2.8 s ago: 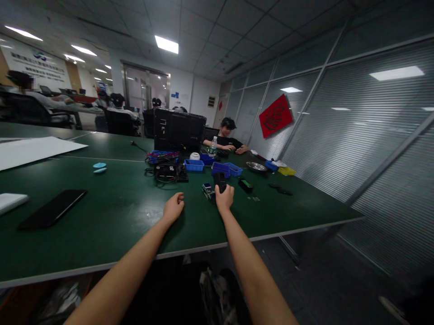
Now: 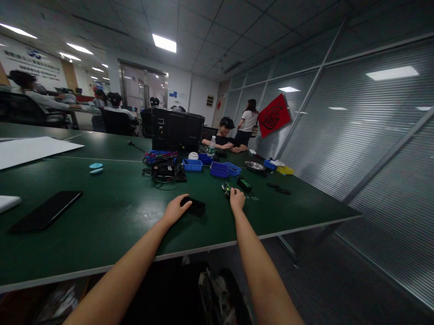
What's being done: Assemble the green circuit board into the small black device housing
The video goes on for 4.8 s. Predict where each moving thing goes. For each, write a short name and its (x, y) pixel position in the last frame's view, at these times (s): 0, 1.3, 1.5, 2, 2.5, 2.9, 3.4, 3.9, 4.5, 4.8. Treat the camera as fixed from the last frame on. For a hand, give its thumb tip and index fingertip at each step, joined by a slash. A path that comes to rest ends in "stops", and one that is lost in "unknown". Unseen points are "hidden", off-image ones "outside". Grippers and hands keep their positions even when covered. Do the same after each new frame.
small black device housing: (194, 207) (201, 204) (201, 204) (200, 205) (201, 204) (200, 204) (223, 193) (223, 192) (220, 192) (213, 192)
green circuit board: (227, 190) (217, 185) (206, 190) (200, 195) (201, 198) (201, 199) (225, 190) (223, 188) hidden hidden
left hand: (190, 202)/(189, 196) (195, 209)/(191, 191) (195, 209)/(190, 191) (195, 209)/(190, 190) (194, 209)/(190, 190) stops
right hand: (233, 189)/(234, 189) (219, 190)/(222, 187) (213, 195)/(213, 188) (207, 198)/(208, 192) (207, 202)/(208, 195) (204, 205)/(206, 194) (223, 194)/(230, 191) (224, 193)/(230, 190) (221, 196)/(225, 191) (210, 200)/(216, 191)

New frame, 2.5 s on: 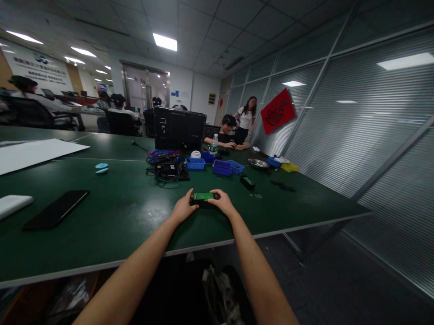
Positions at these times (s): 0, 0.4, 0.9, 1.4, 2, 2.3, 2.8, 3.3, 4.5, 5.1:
small black device housing: (203, 202) (203, 202) (225, 191) (225, 190) (222, 190) (215, 190) (210, 193) (193, 195) (198, 196) (199, 200)
green circuit board: (203, 196) (203, 197) (227, 188) (226, 186) hidden hidden hidden hidden hidden hidden
right hand: (209, 200)/(210, 193) (207, 203)/(208, 192) (225, 192)/(233, 189) (226, 191)/(232, 188) (223, 194)/(228, 189) (212, 198)/(218, 189) (213, 193)/(214, 188) (203, 199)/(197, 192) (206, 196)/(205, 185) (210, 195)/(207, 184)

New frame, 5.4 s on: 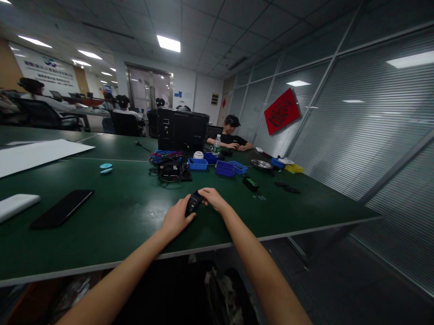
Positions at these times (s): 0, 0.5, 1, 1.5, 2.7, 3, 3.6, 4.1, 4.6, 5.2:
small black device housing: (194, 202) (191, 201) (149, 189) (101, 189) (161, 190) (189, 194) (195, 193) (227, 186) (241, 188) (233, 186)
left hand: (193, 214)/(191, 196) (190, 210)/(186, 198) (150, 196)/(143, 189) (109, 192)/(88, 191) (163, 197)/(156, 191) (192, 202)/(185, 192) (186, 202)/(185, 191) stops
right hand: (198, 192)/(197, 195) (206, 189)/(203, 193) (205, 192)/(204, 194) (204, 193)/(203, 195) (204, 194)/(202, 195) (204, 194)/(202, 194) (195, 199)/(197, 188) (225, 191)/(230, 184) (239, 187)/(244, 192) (229, 192)/(236, 191)

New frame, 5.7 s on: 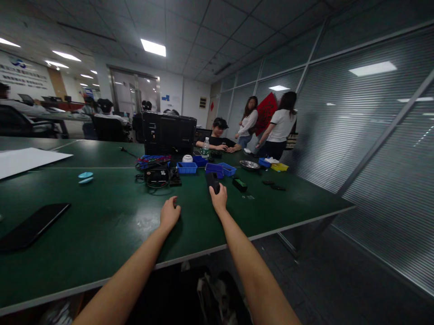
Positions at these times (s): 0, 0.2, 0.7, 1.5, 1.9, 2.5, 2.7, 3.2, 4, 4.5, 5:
small black device housing: (213, 182) (201, 193) (201, 195) (201, 198) (201, 198) (201, 198) (201, 198) (201, 198) (201, 198) (190, 204) (192, 207)
green circuit board: hidden (214, 187) (214, 187) (214, 187) (214, 187) (218, 190) (218, 188) (218, 188) (214, 190) (196, 195) (195, 195)
left hand: (177, 207)/(177, 197) (177, 207)/(177, 197) (177, 207)/(178, 198) (178, 207)/(178, 199) (178, 207)/(179, 199) (178, 207)/(180, 200) (178, 207)/(179, 200) (178, 207)/(180, 200) (178, 207)/(180, 200) (188, 206)/(181, 193) (190, 212)/(184, 197)
right hand: (212, 187)/(218, 183) (209, 189)/(207, 193) (203, 196)/(205, 193) (209, 193)/(209, 199) (216, 193)/(218, 188) (222, 189)/(223, 191) (219, 192)/(224, 189) (220, 190)/(222, 193) (216, 193)/(219, 189) (202, 200)/(201, 194) (200, 200)/(200, 193)

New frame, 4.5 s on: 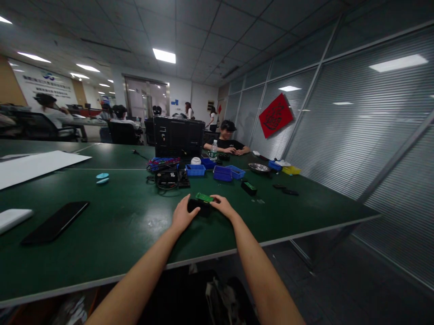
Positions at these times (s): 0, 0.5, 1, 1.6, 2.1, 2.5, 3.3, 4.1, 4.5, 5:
small black device housing: (199, 207) (200, 209) (199, 207) (200, 206) (201, 207) (201, 207) (229, 194) (228, 194) (223, 191) (221, 194)
green circuit board: (205, 198) (204, 197) (200, 196) (199, 199) (201, 201) (202, 203) (230, 192) hidden hidden hidden
right hand: (211, 203)/(209, 197) (208, 203)/(208, 196) (207, 202)/(205, 194) (206, 204)/(205, 195) (207, 205)/(205, 197) (205, 210)/(206, 200) (231, 195)/(235, 194) (228, 199)/(232, 191) (217, 200)/(215, 192) (221, 196)/(224, 190)

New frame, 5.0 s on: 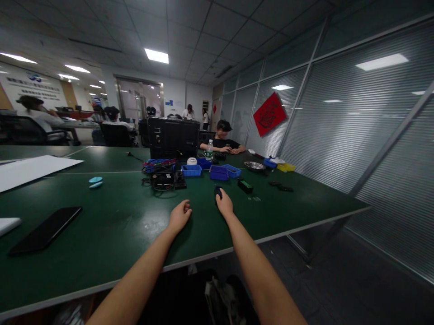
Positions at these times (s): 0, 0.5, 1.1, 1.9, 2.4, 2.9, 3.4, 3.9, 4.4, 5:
small black device housing: (218, 193) (191, 203) (185, 203) (114, 200) (86, 203) (130, 200) (179, 201) (196, 200) (201, 195) (225, 190)
left hand: (190, 211)/(190, 202) (196, 210)/(189, 195) (186, 210)/(183, 197) (119, 206)/(99, 196) (96, 204)/(70, 203) (133, 203)/(123, 198) (181, 205)/(175, 197) (192, 209)/(191, 196) (186, 208)/(184, 198) (186, 208)/(185, 199)
right hand: (218, 195)/(221, 189) (197, 201)/(194, 197) (207, 193)/(205, 195) (206, 196)/(205, 195) (206, 197)/(205, 195) (206, 197)/(205, 195) (205, 197)/(204, 196) (205, 196)/(204, 195) (203, 201)/(206, 191) (224, 195)/(230, 188)

